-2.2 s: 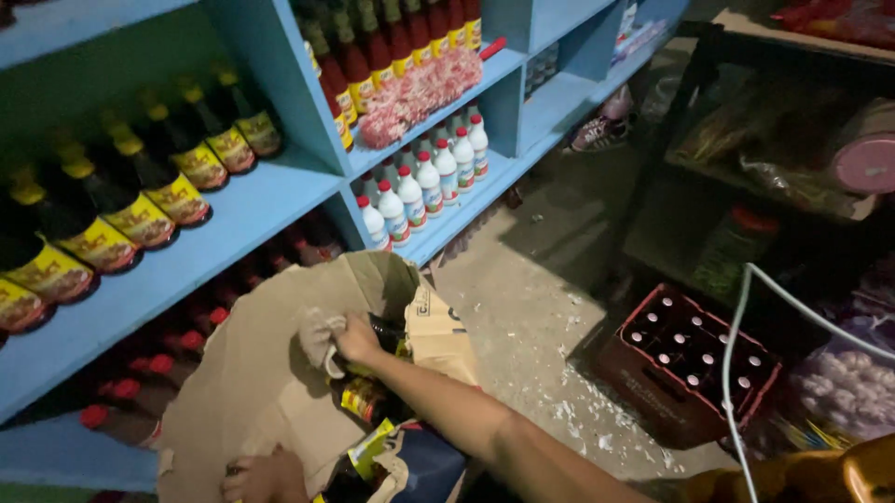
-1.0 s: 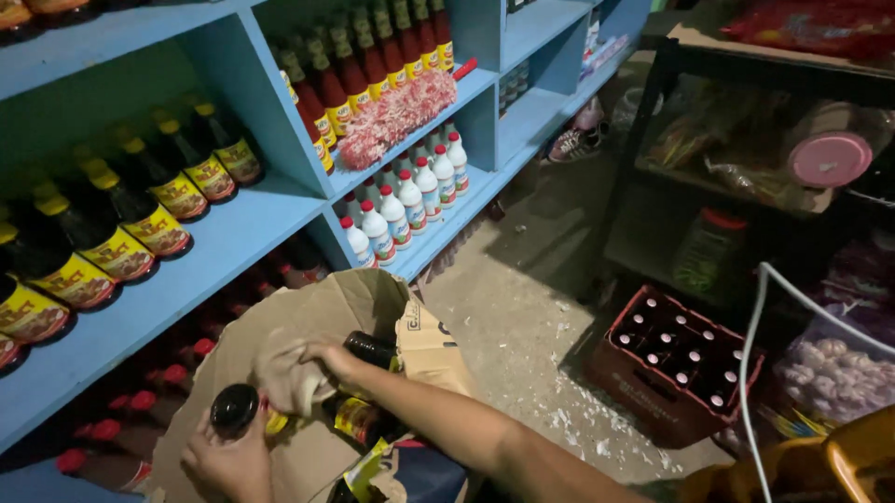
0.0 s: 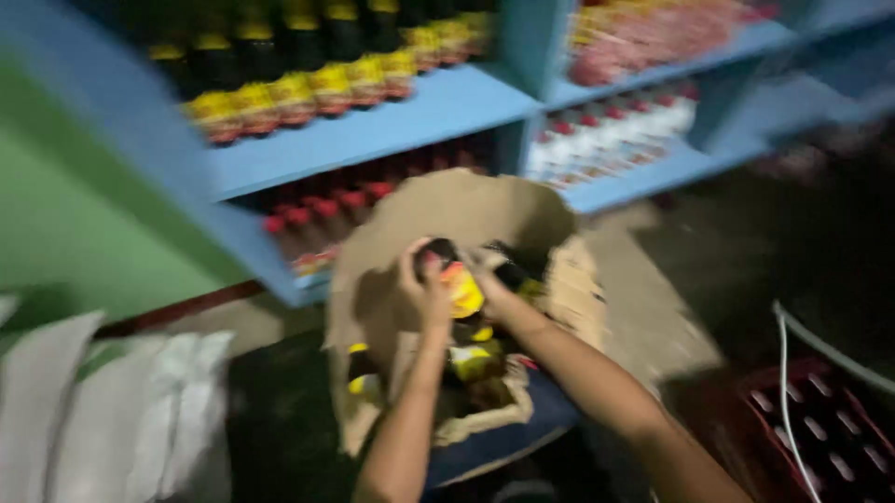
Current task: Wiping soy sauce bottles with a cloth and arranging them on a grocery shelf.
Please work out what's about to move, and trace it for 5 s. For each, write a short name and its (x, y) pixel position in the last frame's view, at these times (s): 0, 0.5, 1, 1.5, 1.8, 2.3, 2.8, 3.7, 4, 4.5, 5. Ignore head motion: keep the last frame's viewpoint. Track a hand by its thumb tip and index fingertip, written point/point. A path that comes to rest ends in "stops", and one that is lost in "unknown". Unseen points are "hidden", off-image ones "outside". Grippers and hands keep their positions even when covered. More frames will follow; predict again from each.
beige wiping cloth: (480, 268) (474, 279) (550, 229) (532, 226) (539, 231) (533, 243) (490, 269) (500, 244) (500, 234) (485, 237) (489, 238)
soy sauce bottle with yellow cap and label: (452, 279) (422, 274) (497, 278) (513, 288) (507, 302) (518, 296) (479, 259) (502, 286) (499, 297) (488, 276) (497, 300)
left hand: (431, 259)/(427, 245) (404, 267)/(385, 253) (436, 251)/(475, 261) (515, 320)/(513, 291) (507, 316)/(520, 314) (527, 324)/(513, 283) (498, 289)/(456, 263) (513, 300)/(498, 283) (499, 289)/(515, 296) (502, 283)/(473, 272) (500, 289)/(513, 292)
right hand: (469, 251)/(443, 261) (482, 248)/(461, 248) (534, 219)/(531, 215) (524, 225)/(524, 215) (546, 217)/(532, 208) (542, 204)/(527, 215) (504, 256)/(492, 251) (531, 246)/(516, 238) (517, 233)/(500, 225) (501, 235)/(489, 233) (506, 245)/(490, 240)

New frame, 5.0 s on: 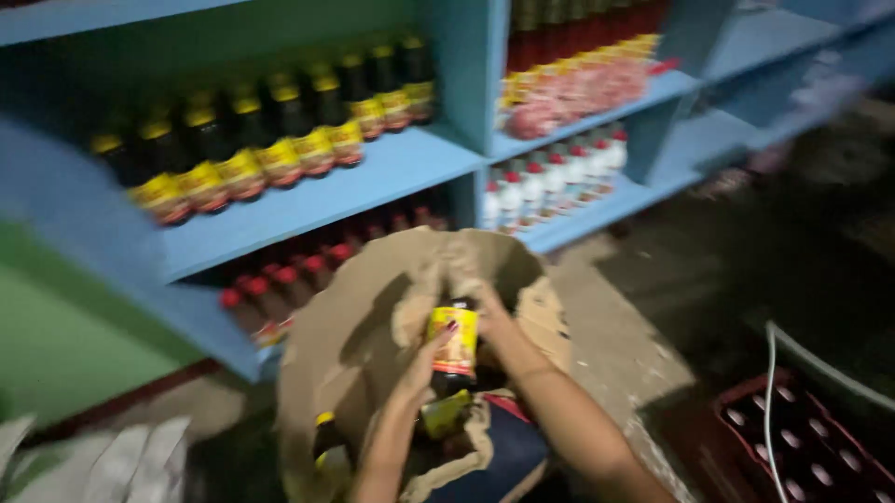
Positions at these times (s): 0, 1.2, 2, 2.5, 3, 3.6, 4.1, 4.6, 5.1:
beige wiping cloth: (442, 277) (462, 259) (413, 297) (451, 275) (434, 283) (461, 268) (464, 273) (464, 270) (464, 266)
soy sauce bottle with yellow cap and label: (453, 337) (466, 318) (377, 283) (438, 306) (413, 296) (427, 304) stops
left hand: (452, 327)/(465, 328) (441, 300)/(482, 319) (363, 294)/(396, 295) (423, 296)/(442, 299) (407, 294)/(383, 295) (419, 305)/(420, 287) (416, 306)/(421, 291) stops
right hand: (459, 282)/(443, 278) (485, 259)/(470, 252) (411, 321)/(407, 296) (446, 277)/(432, 281) (432, 297)/(424, 284) (460, 276)/(459, 282) (465, 271)/(462, 285) (465, 276)/(466, 290) (462, 269)/(458, 280)

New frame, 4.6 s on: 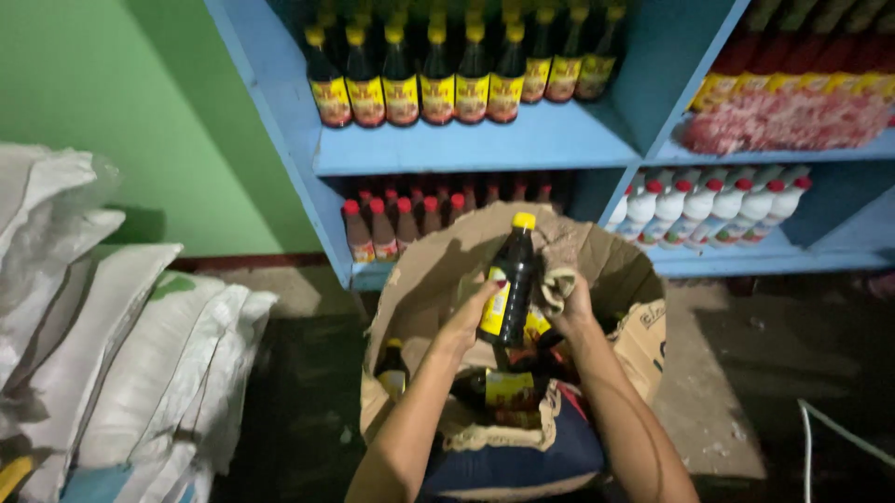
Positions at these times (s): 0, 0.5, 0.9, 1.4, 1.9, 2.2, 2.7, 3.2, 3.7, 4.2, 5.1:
beige wiping cloth: (559, 261) (562, 257) (563, 260) (566, 259) (557, 256) (493, 295) (519, 278) (517, 283) (512, 293) (521, 268) (515, 267)
soy sauce bottle with yellow cap and label: (509, 282) (509, 282) (514, 284) (514, 289) (505, 280) (465, 255) (480, 266) (485, 259) (490, 263) (480, 269) (474, 268)
left hand: (502, 279)/(512, 278) (501, 281)/(510, 274) (503, 287)/(513, 270) (503, 291)/(510, 267) (492, 280)/(507, 278) (460, 259)/(483, 259) (462, 254)/(476, 249) (476, 256)/(458, 242) (493, 264)/(472, 244) (458, 253)/(476, 255) (447, 247)/(475, 252)
right hand: (558, 268)/(555, 282) (558, 259)/(550, 268) (567, 254)/(552, 260) (563, 260)/(560, 278) (560, 265)/(547, 267) (481, 303)/(493, 276) (510, 278)/(494, 268) (509, 295)/(501, 275) (508, 298)/(506, 270) (516, 283)/(500, 280) (520, 280)/(510, 282)

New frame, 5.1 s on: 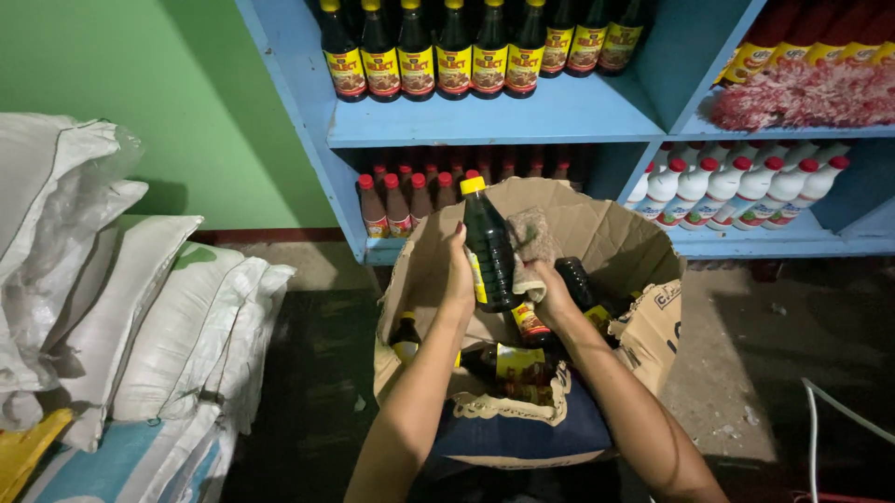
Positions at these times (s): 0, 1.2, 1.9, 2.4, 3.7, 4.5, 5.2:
beige wiping cloth: (530, 249) (531, 257) (525, 257) (530, 255) (530, 258) (512, 267) (518, 259)
soy sauce bottle with yellow cap and label: (488, 249) (489, 246) (481, 244) (482, 244) (479, 243) (460, 247) (461, 245)
left hand: (461, 227)/(489, 233) (477, 233)/(476, 221) (468, 236)/(464, 225) (456, 231)/(469, 226) (444, 224)/(468, 223) (427, 224)/(457, 214) (418, 224)/(453, 209)
right hand: (534, 263)/(524, 264) (530, 267)/(519, 268) (527, 270)/(515, 270) (531, 272)/(535, 276) (528, 268)/(522, 271) (512, 279)/(507, 262) (526, 265)/(511, 261)

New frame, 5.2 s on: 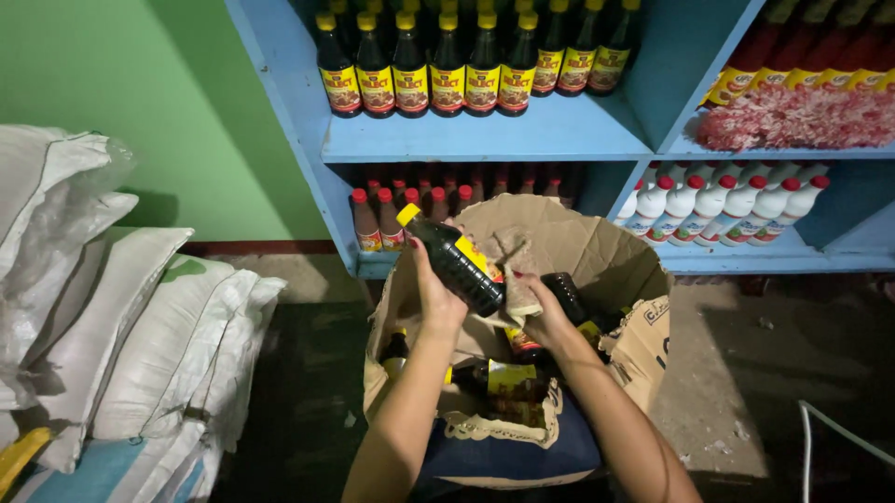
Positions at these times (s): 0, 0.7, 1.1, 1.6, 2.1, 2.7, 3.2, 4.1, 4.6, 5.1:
beige wiping cloth: (512, 274) (510, 286) (513, 301) (516, 300) (512, 303) (516, 302) (518, 304) (539, 279) (562, 268) (544, 261)
soy sauce bottle with yellow cap and label: (456, 261) (460, 265) (467, 272) (478, 272) (477, 275) (475, 276) (475, 279) (508, 323) (539, 299) (527, 330)
left hand: (414, 241)/(448, 225) (435, 247)/(457, 234) (450, 240)/(470, 243) (465, 244)/(484, 245) (466, 244)/(485, 247) (462, 241)/(479, 253) (462, 243)/(477, 255) (501, 271)/(498, 263) (558, 322)/(533, 297) (530, 299)/(563, 333)
right hand: (521, 280)/(505, 276) (505, 294)/(496, 269) (502, 306)/(499, 268) (503, 315)/(504, 263) (500, 318)/(504, 261) (506, 313)/(505, 263) (505, 313)/(501, 273) (530, 280)/(537, 247) (564, 265)/(571, 245) (561, 267)/(550, 268)

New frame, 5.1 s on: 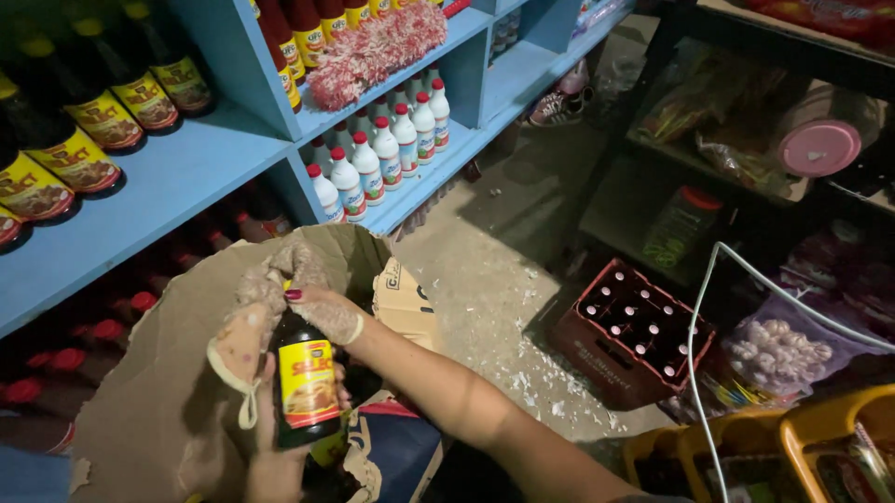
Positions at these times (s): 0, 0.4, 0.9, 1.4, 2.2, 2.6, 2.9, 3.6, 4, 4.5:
beige wiping cloth: (266, 307) (289, 304) (302, 298) (275, 304) (284, 321) (228, 377) (260, 333) (301, 318) stops
soy sauce bottle with yellow cap and label: (305, 374) (313, 384) (317, 382) (295, 354) (223, 352) (194, 340) (262, 327) (196, 355) (186, 360) (200, 255)
left hand: (273, 356)/(329, 353) (277, 371)/(337, 357) (296, 364)/(334, 364) (316, 364)/(291, 349) (264, 339)/(190, 353) (225, 350)/(203, 347) (253, 345)/(259, 329) (196, 356)/(184, 343) (196, 348)/(179, 349) (195, 256)/(175, 241)
right hand: (295, 294)/(286, 303) (302, 282)/(286, 281) (298, 275)/(282, 286) (300, 279)/(291, 269) (269, 316)/(257, 314) (255, 353)/(231, 336) (255, 313)/(247, 291) (249, 362)/(240, 342) (247, 372)/(225, 342) (234, 297)/(210, 272)

